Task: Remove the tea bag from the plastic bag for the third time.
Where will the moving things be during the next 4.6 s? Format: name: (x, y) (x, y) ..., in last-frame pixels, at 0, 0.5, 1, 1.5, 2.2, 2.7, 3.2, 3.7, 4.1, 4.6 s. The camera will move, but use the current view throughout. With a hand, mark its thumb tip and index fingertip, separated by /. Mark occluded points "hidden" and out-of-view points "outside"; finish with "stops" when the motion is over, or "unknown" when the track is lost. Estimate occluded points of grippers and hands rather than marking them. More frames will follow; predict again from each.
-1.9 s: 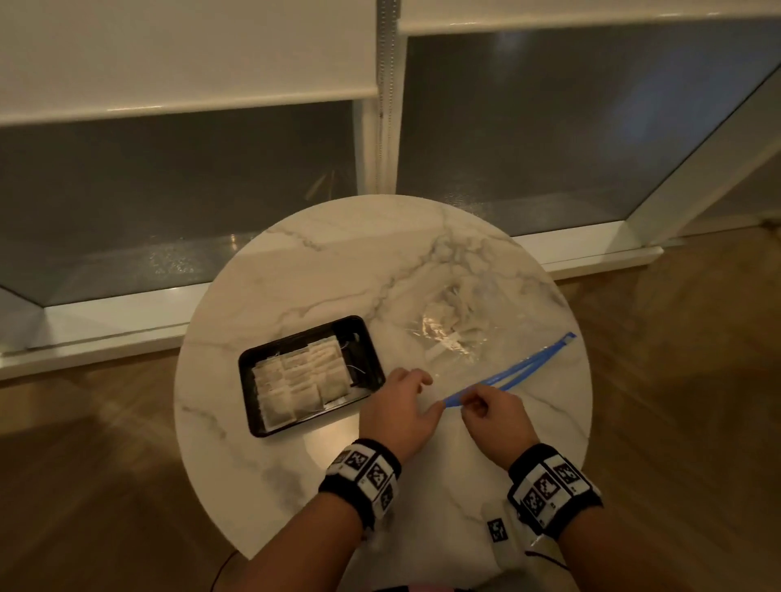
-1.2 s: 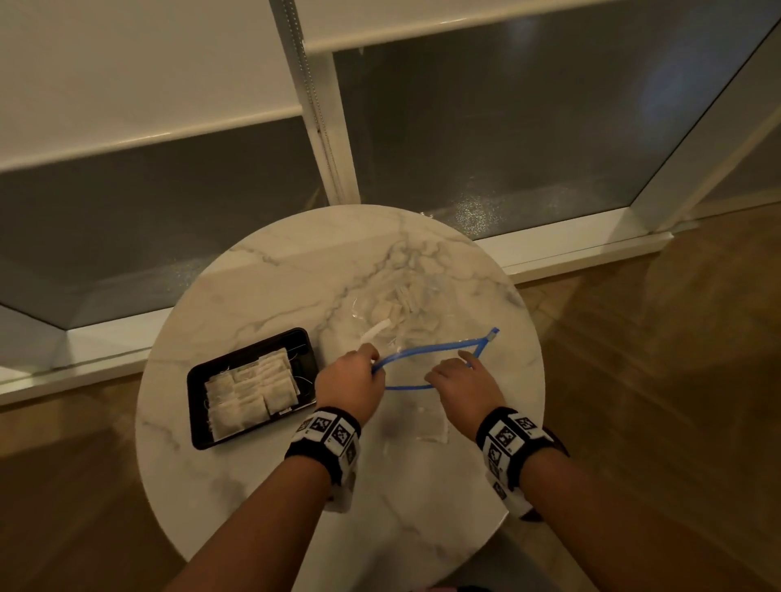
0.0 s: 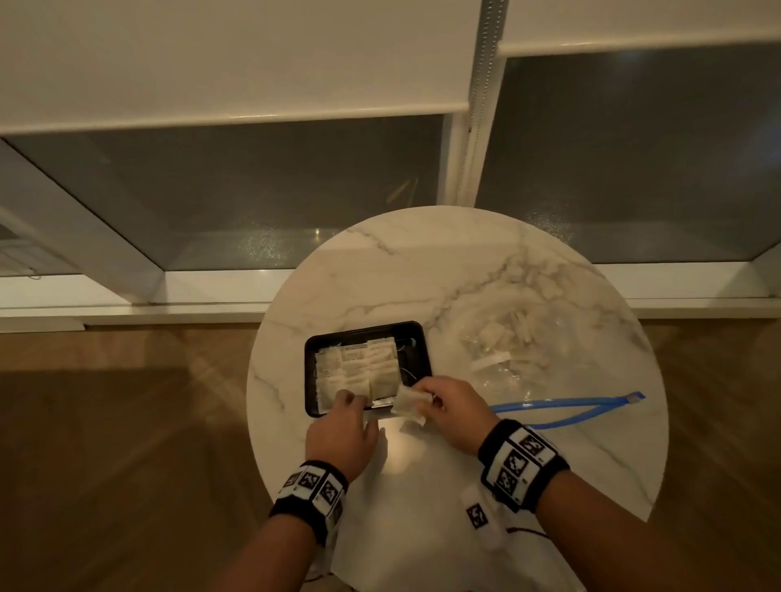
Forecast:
white tea bag: (411, 403) (379, 385) (384, 384) (379, 388) (375, 387) (375, 388) (374, 387) (382, 390) stops
left hand: (376, 415)/(367, 404) (368, 403)/(353, 402) (367, 405)/(351, 400) (373, 406)/(359, 397) (371, 406)/(356, 404) (370, 411)/(358, 398) (367, 415)/(357, 400) (419, 416)/(415, 411) (504, 435)/(509, 424) (524, 423)/(509, 404)
right hand: (420, 405)/(411, 404) (394, 380)/(386, 373) (396, 382)/(391, 375) (374, 380)/(385, 368) (373, 392)/(378, 405) (373, 391)/(377, 403) (369, 390)/(375, 401) (450, 385)/(442, 375) (550, 452)/(531, 443) (582, 458)/(558, 435)

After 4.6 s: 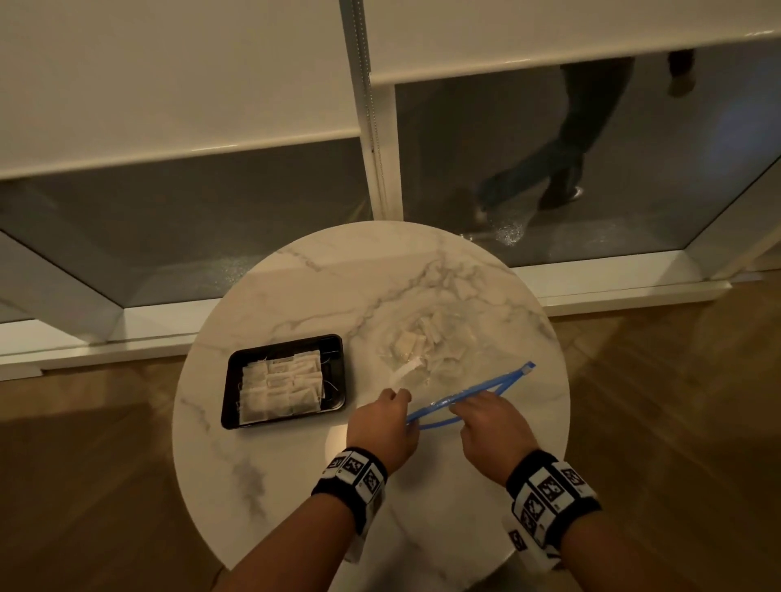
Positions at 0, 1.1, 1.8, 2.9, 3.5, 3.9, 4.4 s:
clear zip bag with blue seal: (443, 356) (445, 345) (432, 338) (431, 350) (418, 332) (421, 345) (421, 345)
bunch of white tea bags: hidden hidden hidden hidden hidden (434, 381) (400, 388)
left hand: (418, 416)/(409, 399) (415, 399)/(421, 382) (401, 427)/(421, 373) (400, 469)/(409, 403) (382, 399)/(395, 349) (398, 388)/(399, 384) (381, 386)/(395, 395)
right hand: (472, 443)/(452, 423) (437, 374)/(428, 389) (436, 368)/(456, 352) (421, 382)/(424, 357) (412, 348)/(413, 351) (430, 385)/(423, 388) (386, 398)/(390, 378)

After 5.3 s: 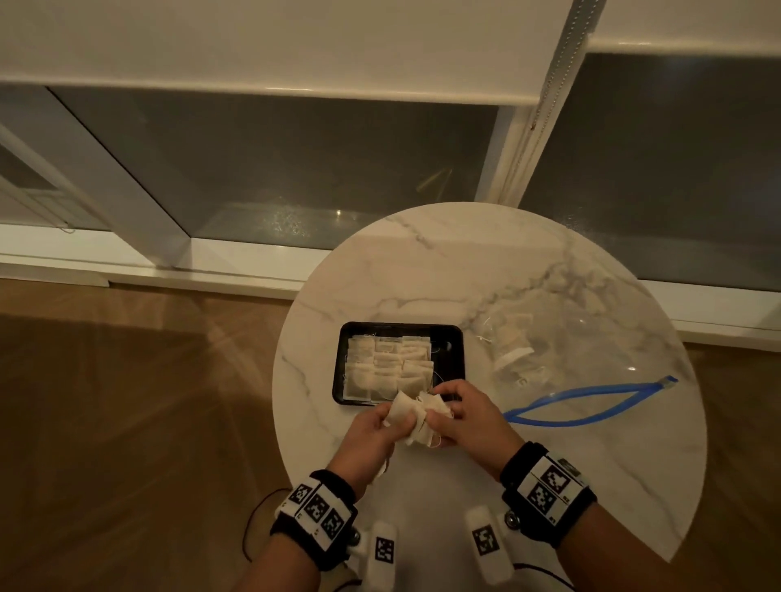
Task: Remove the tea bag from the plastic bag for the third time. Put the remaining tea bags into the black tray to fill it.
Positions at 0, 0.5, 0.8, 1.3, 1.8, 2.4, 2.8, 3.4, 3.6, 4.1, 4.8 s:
bunch of white tea bags: (417, 415) (367, 404) (358, 412) (346, 416) (312, 408) (327, 409) (324, 406) (353, 401) (356, 410) (353, 409) (349, 410)
white tea bag: hidden hidden hidden (376, 422) (372, 376) (352, 387) (354, 386) (346, 380) stops
white tea bag: hidden hidden hidden hidden hidden hidden hidden hidden (388, 410) (440, 358) (435, 343)
left hand: (414, 412)/(419, 413) (353, 397)/(366, 399) (350, 406)/(357, 404) (342, 415)/(357, 412) (312, 402)/(320, 403) (324, 406)/(334, 403) (320, 402)/(331, 398) (352, 396)/(364, 399) (362, 404)/(374, 411) (355, 401)/(362, 404) (353, 401)/(361, 410)
right hand: (426, 416)/(430, 396) (396, 401)/(397, 389) (377, 414)/(374, 400) (376, 409)/(372, 406) (379, 371)/(366, 362) (355, 382)/(352, 382) (355, 375)/(350, 366) (368, 400)/(374, 401) (395, 404)/(402, 407) (450, 352)/(443, 348) (453, 338)/(445, 341)

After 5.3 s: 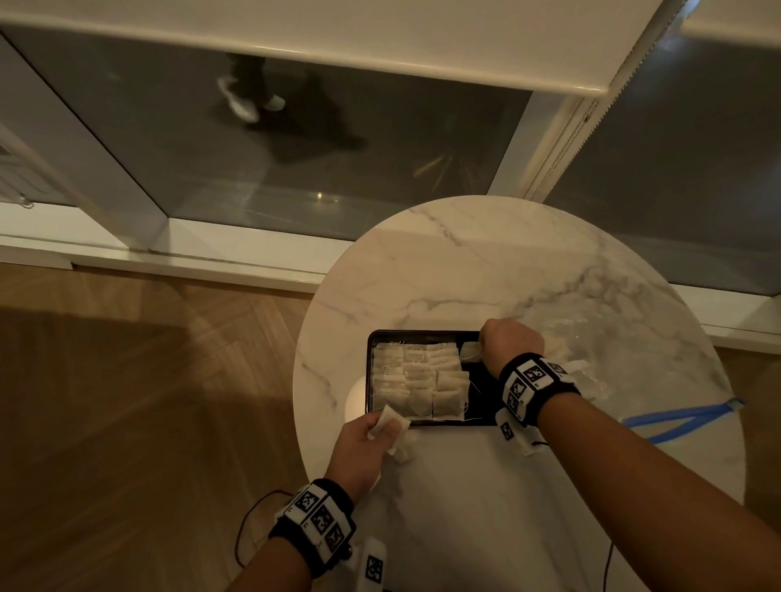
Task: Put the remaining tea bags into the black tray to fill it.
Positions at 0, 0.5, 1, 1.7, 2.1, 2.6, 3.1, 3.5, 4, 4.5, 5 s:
bunch of white tea bags: (392, 428) (392, 429) (392, 430) (388, 427) (388, 425) (398, 411) (419, 417) (394, 419) (395, 420) (381, 413) (377, 411)
white tea bag: hidden hidden hidden hidden hidden hidden (443, 373) (470, 353) (462, 350) (467, 352) (468, 361)
left hand: (396, 420)/(406, 430) (396, 422)/(406, 428) (396, 421)/(406, 430) (391, 419)/(400, 423) (392, 418)/(398, 426) (399, 400)/(410, 401) (414, 391)/(426, 399) (395, 404)/(398, 396) (396, 403)/(399, 394) (381, 398)/(383, 390) (375, 395)/(377, 387)
right hand: (495, 346)/(489, 344) (484, 341)/(479, 345) (460, 385)/(457, 388) (483, 358)/(468, 346) (481, 357)/(475, 348) (419, 403)/(419, 403) (458, 369)/(458, 369) (487, 348)/(476, 345) (472, 343)/(463, 341) (481, 348)/(473, 322) (479, 352)/(473, 320)

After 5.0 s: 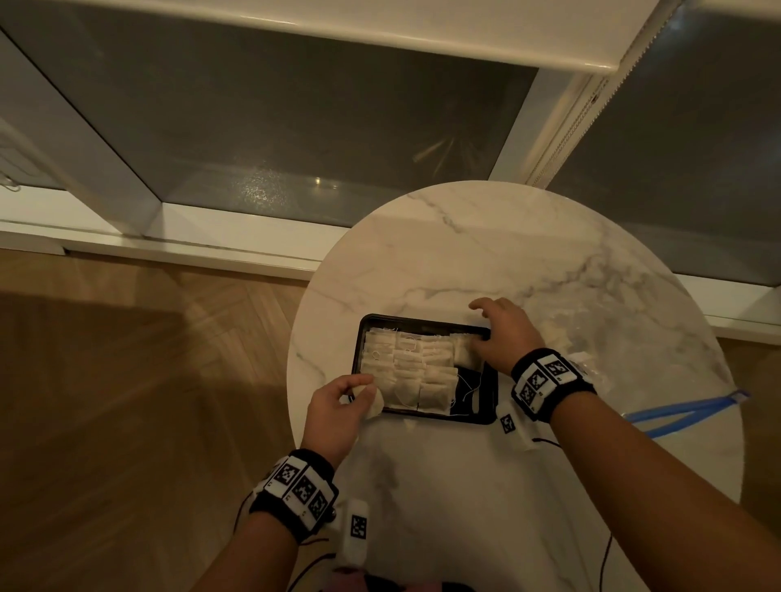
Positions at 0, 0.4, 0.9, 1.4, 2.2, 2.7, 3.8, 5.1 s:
bunch of white tea bags: (372, 402) (373, 402) (374, 402) (374, 401) (373, 399) (437, 435) hidden hidden
left hand: (370, 386)/(372, 377) (372, 385)/(374, 376) (372, 386)/(374, 377) (372, 386)/(375, 377) (372, 387)/(375, 373) (473, 391)/(497, 403) (616, 455)/(619, 435) unknown
right hand: (478, 342)/(472, 309) (464, 363)/(468, 317) (469, 365)/(470, 324) (450, 335)/(462, 322) (473, 338)/(482, 326) (560, 417)/(558, 407) (640, 438)/(615, 410) unknown

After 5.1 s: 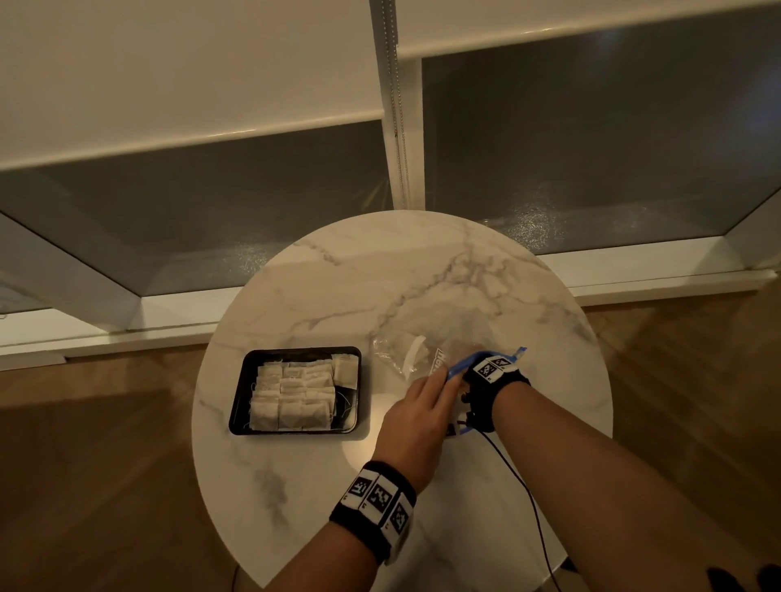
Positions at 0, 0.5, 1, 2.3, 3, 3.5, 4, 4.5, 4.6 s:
bunch of white tea bags: hidden hidden hidden (338, 420) (271, 419) (270, 415) (262, 416) (242, 419) (240, 421)
white tea bag: hidden hidden hidden hidden hidden (291, 403) (326, 369) stops

